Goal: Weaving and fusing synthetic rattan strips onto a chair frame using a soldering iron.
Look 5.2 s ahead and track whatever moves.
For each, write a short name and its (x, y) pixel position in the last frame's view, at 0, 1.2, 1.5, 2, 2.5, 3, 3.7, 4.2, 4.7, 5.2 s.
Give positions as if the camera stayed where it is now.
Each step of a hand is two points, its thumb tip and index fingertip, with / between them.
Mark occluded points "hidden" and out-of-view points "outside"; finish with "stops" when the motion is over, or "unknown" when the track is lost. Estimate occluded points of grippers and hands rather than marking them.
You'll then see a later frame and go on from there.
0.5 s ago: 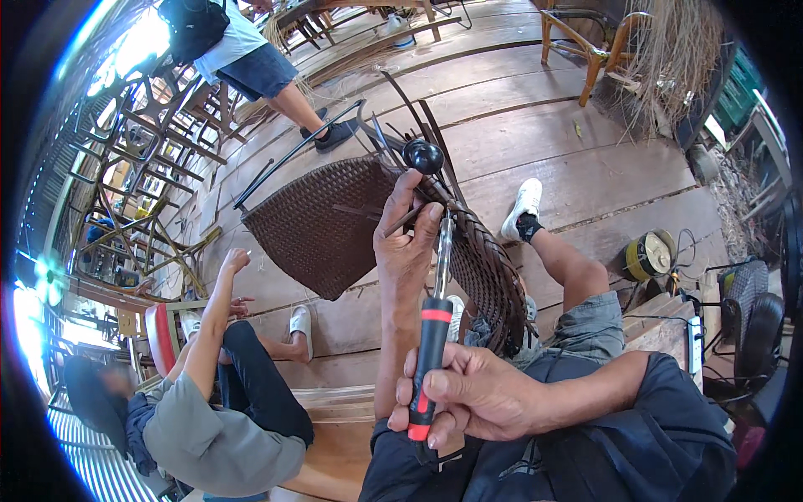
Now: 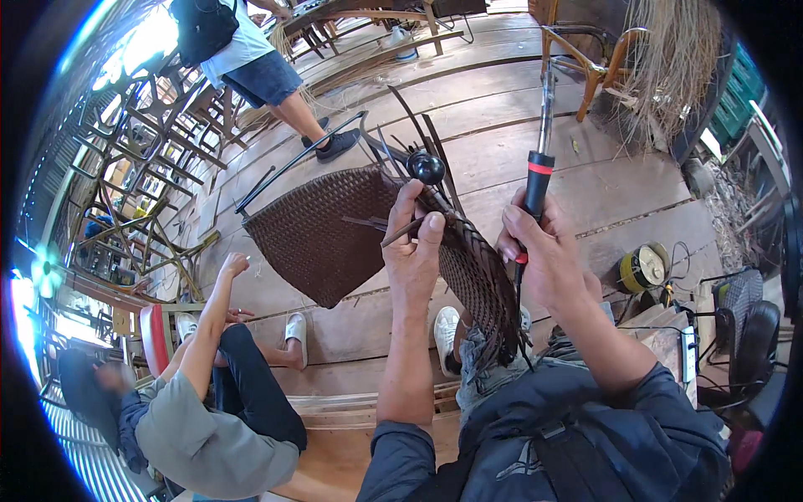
soldering iron with red and black handle: (541, 163) (542, 184) (542, 187) (540, 186) (624, 131) (613, 136) (511, 118) (513, 113) stops
bunch of short rattan strip offcuts: (383, 227) (395, 229) (394, 232) (394, 231) (392, 226) (398, 222) (411, 215) (397, 209) (394, 202) (385, 200)
left hand: (444, 214)/(417, 185) (439, 205)/(373, 186) (438, 209)/(374, 193) (436, 211)/(374, 197) (430, 225)/(389, 199) (446, 212)/(406, 191) (439, 219)/(431, 213) (439, 214)/(432, 207) (444, 211)/(433, 199) (441, 208)/(429, 198)
right hand: (511, 209)/(513, 205) (512, 225)/(515, 223) (515, 227)/(516, 223) (514, 227)/(514, 223) (627, 160)/(602, 154) (640, 146)/(619, 115) (539, 92)/(502, 90) (536, 85)/(495, 83) stops

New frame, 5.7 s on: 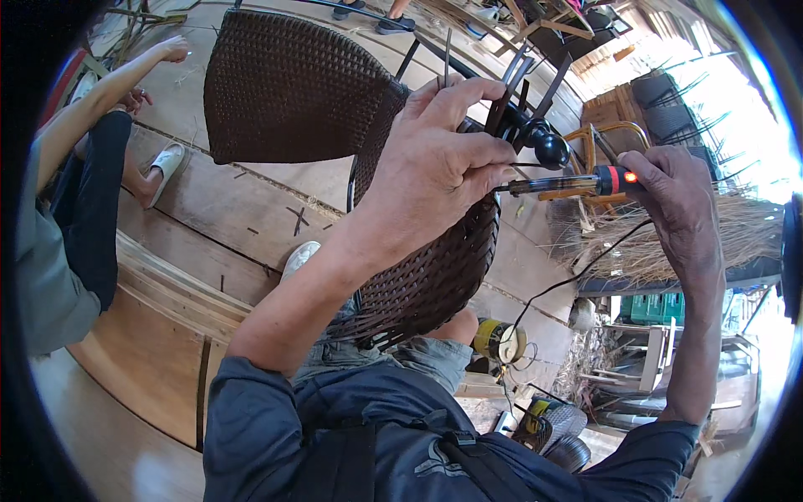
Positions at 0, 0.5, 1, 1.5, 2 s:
bunch of short rattan strip offcuts: (444, 85) (428, 87) (435, 103) (437, 121) (436, 121)
left hand: (496, 176)/(503, 159) (498, 173)/(498, 153) (462, 202)/(471, 190) (460, 178)/(464, 169) (474, 160)/(470, 146)

